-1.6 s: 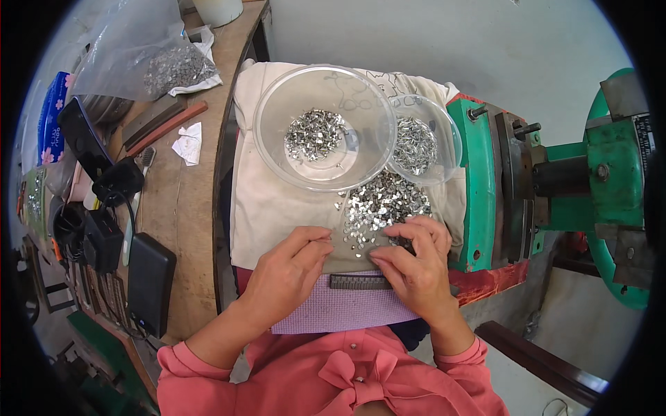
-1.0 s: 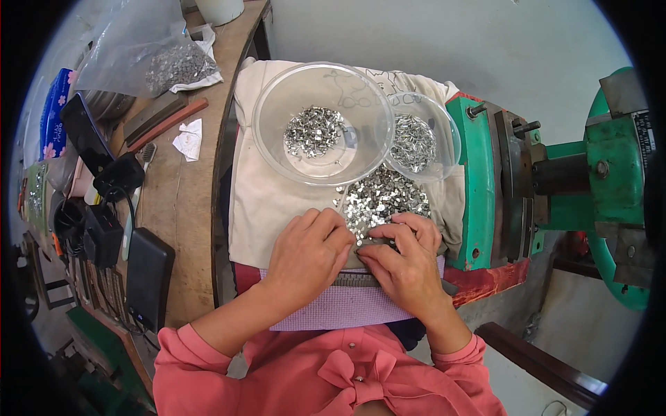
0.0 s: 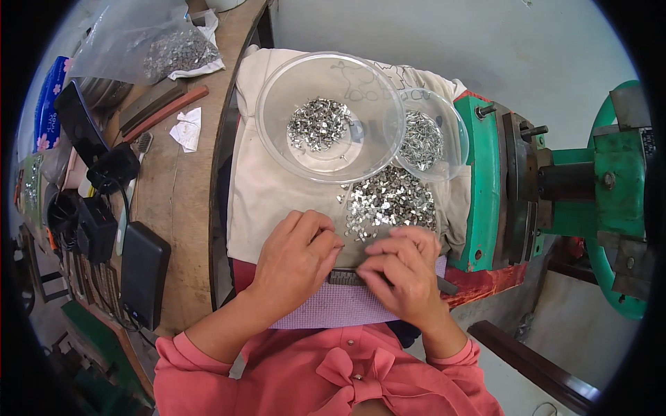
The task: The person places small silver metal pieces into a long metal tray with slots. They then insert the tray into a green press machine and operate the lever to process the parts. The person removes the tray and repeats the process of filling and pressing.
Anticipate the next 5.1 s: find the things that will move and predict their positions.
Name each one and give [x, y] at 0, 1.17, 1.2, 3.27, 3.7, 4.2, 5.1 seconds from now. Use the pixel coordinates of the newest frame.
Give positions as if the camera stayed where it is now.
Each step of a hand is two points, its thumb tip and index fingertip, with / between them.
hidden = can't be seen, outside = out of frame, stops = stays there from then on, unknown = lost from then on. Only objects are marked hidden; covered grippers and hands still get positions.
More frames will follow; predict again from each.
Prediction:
left hand: [331, 251]/[334, 243] [328, 248]/[335, 241] [328, 248]/[334, 240] [340, 287]/[339, 275] [336, 290]/[335, 275] [336, 287]/[336, 276] [341, 287]/[340, 281]
right hand: [363, 274]/[367, 268] [357, 286]/[359, 282] [357, 286]/[359, 282] [365, 249]/[368, 242] [355, 284]/[357, 275] [365, 249]/[363, 241] [370, 255]/[369, 248]

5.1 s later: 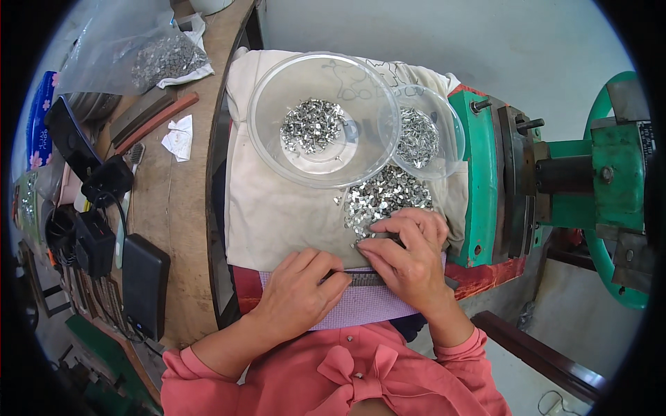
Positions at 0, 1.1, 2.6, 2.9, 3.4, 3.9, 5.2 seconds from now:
left hand: [341, 288]/[340, 282] [338, 234]/[342, 226] [339, 238]/[338, 234] [337, 239]/[335, 234] [329, 246]/[328, 239] [331, 255]/[330, 250] [345, 289]/[345, 273]
right hand: [369, 255]/[368, 247] [366, 250]/[365, 242] [375, 282]/[377, 275] [366, 285]/[368, 279] [368, 287]/[370, 279] [369, 287]/[367, 279] [384, 248]/[382, 241]

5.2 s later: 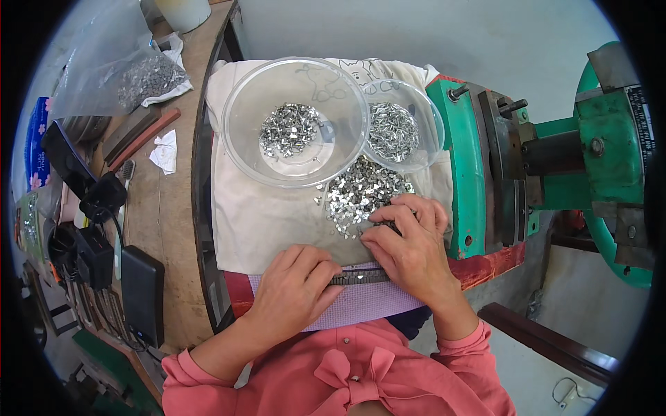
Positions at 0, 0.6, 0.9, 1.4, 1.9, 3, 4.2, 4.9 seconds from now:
left hand: [336, 289]/[333, 272] [323, 287]/[323, 278] [321, 287]/[321, 281] [331, 293]/[334, 271] [328, 294]/[329, 279] [338, 293]/[336, 279] [347, 285]/[342, 273] [339, 277]/[338, 272]
right hand: [371, 245]/[369, 238] [378, 248]/[372, 241] [371, 247]/[367, 241] [363, 269]/[368, 263] [364, 273]/[364, 265] [366, 276]/[366, 268] [365, 278]/[368, 272] [352, 240]/[356, 233]

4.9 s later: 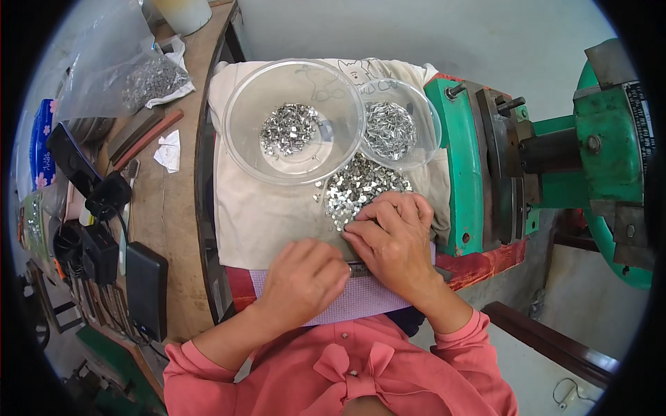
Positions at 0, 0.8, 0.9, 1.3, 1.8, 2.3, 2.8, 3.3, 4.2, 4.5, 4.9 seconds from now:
left hand: [338, 272]/[337, 268] [313, 244]/[317, 237] [315, 243]/[317, 236] [316, 243]/[314, 235] [349, 277]/[346, 271] [341, 279]/[340, 269] [340, 275]/[338, 268] [341, 280]/[339, 270] [344, 281]/[342, 271] [345, 278]/[344, 272] [339, 265]/[338, 261]
right hand: [352, 236]/[355, 229] [372, 271]/[374, 266] [373, 273]/[374, 267] [366, 234]/[368, 227] [364, 236]/[366, 229] [382, 255]/[387, 249] [362, 278]/[365, 273] [369, 237]/[373, 230] [373, 276]/[372, 271] [380, 248]/[382, 245] [380, 245]/[378, 240]

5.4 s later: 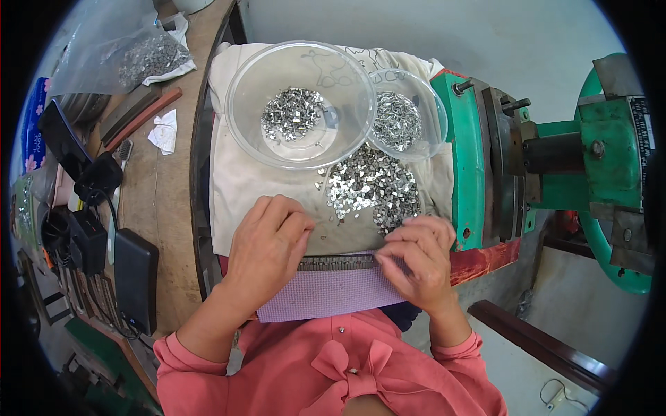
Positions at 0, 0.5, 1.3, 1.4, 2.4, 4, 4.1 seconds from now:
left hand: [304, 234]/[306, 226] [316, 244]/[317, 233] [346, 268]/[346, 262] [346, 268]/[346, 262] [337, 268]/[340, 262] [328, 275]/[329, 257] [327, 276]/[328, 258]
right hand: [380, 258]/[387, 253] [372, 242]/[375, 235] [377, 257]/[382, 250] [376, 262]/[380, 254] [368, 269]/[370, 261] stops

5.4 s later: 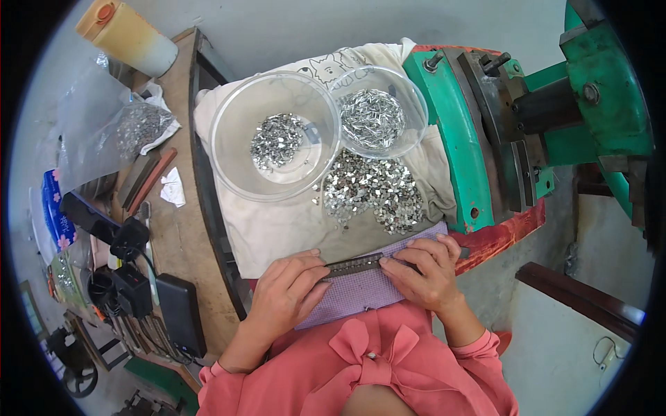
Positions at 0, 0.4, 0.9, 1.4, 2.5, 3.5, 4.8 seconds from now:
long slotted metal tray: [361, 264] [354, 264] [355, 263] [355, 256] stops
left hand: [325, 284]/[325, 272] [320, 278]/[322, 271] [317, 281]/[312, 269] [314, 274]/[314, 260] [308, 269]/[307, 253] stops
right hand: [391, 269]/[384, 262] [383, 267]/[373, 263] [380, 269]/[381, 254] [382, 261]/[385, 247] [373, 256]/[378, 240] [375, 259]/[380, 242] [380, 260]/[387, 244]

